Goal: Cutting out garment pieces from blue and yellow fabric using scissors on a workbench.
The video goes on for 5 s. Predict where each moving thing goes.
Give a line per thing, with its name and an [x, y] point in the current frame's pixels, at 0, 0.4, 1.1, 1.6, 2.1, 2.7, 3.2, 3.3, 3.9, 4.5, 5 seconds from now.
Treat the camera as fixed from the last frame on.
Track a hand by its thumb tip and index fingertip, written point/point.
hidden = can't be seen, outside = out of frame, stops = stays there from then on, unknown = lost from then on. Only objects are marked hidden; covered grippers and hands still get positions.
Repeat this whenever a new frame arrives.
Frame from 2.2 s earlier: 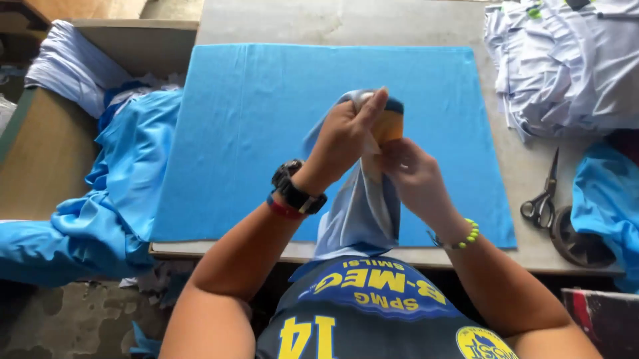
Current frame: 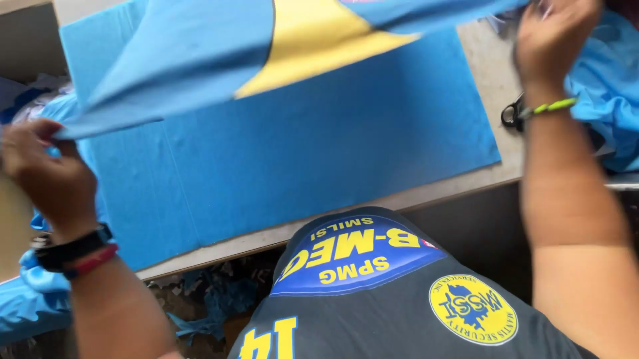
dark blue fabric panel with yellow stripe: [290, 40] [317, 79] [330, 116] [330, 128] [322, 148] [326, 166] [326, 166] [326, 166] [323, 149] [325, 151] [338, 146]
left hand: [56, 132]/[62, 128] [190, 169]/[193, 165] [213, 199]/[211, 201] [212, 204]/[210, 207] [209, 209]/[207, 211] [237, 223]/[222, 213] [263, 245]/[248, 229] [245, 237]/[233, 227] [209, 213]/[206, 219] [208, 219]/[206, 227] [201, 179]/[191, 172]

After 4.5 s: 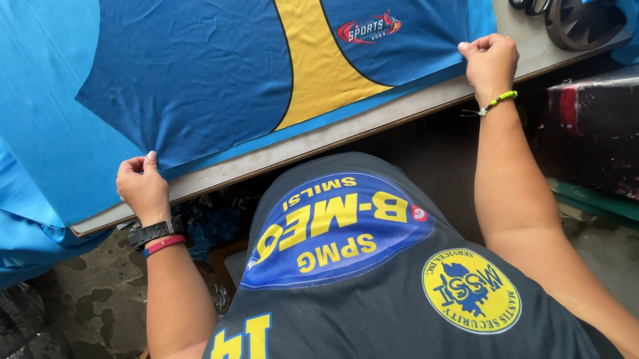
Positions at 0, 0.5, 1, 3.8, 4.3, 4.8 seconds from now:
dark blue fabric panel with yellow stripe: [285, 55] [304, 45] stops
left hand: [149, 154]/[148, 163] [121, 103]/[103, 93] [96, 104]/[81, 95] outside outside outside

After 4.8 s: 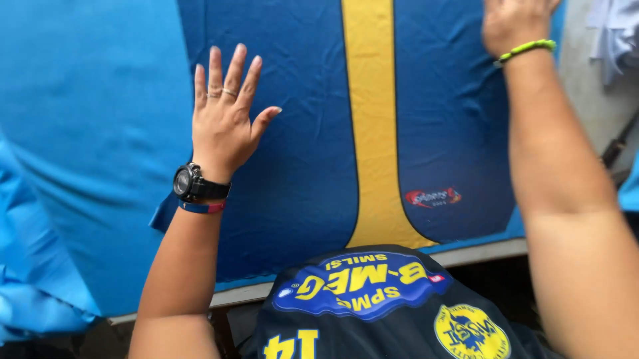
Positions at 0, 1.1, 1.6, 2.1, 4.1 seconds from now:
left hand: [255, 99]/[226, 53] [280, 186]/[242, 160] [181, 218]/[135, 221] [151, 211]/[133, 207] [249, 302]/[220, 288]

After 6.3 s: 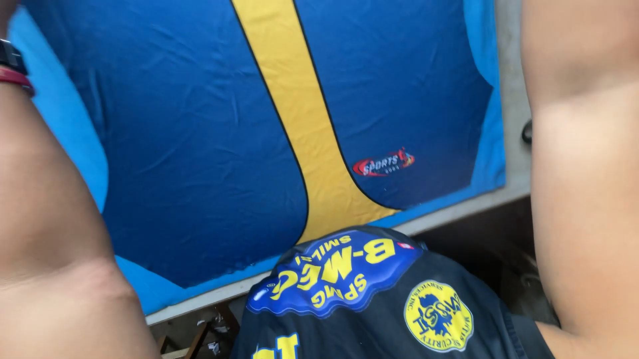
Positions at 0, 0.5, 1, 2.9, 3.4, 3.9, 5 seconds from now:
dark blue fabric panel with yellow stripe: [285, 110] [298, 110] [209, 270] stops
black-handled scissors: [527, 133] [527, 133] [527, 133] [453, 219] [288, 288] [257, 274] [243, 273]

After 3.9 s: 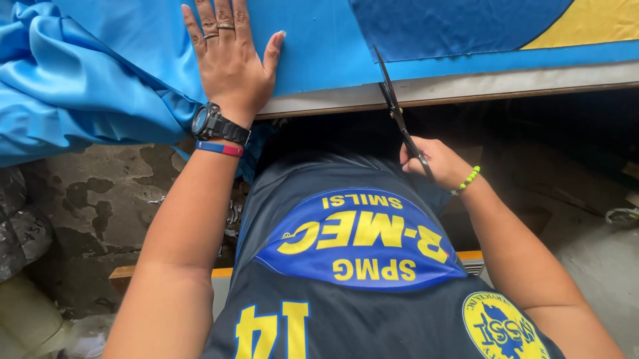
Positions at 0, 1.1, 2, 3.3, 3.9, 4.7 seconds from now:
black-handled scissors: [399, 118] [387, 110] [384, 96] [374, 52] [362, 33] [353, 16]
right hand: [404, 167]/[405, 166] [393, 158]/[403, 167] [388, 145]/[398, 147] [379, 108]/[391, 112] [369, 91]/[382, 94] [356, 72]/[377, 77]

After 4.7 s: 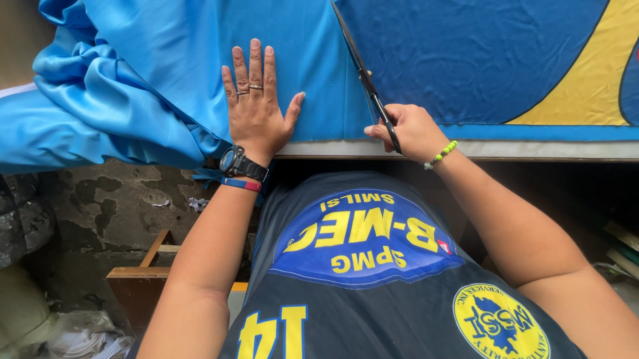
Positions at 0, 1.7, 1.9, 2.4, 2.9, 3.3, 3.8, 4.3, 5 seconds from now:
black-handled scissors: [367, 82] [272, 33] [269, 32] [280, 30] [273, 28] [275, 29] [289, 28] [302, 21] [334, 14]
left hand: [305, 92]/[269, 49] outside outside outside outside outside outside outside outside
right hand: [366, 130]/[382, 137] [231, 64]/[226, 76] [225, 57]/[222, 68] [233, 50]/[229, 59] [223, 48]/[217, 60] [224, 46]/[219, 59] [241, 47]/[236, 60] [255, 43]/[252, 58] [292, 37]/[288, 55]

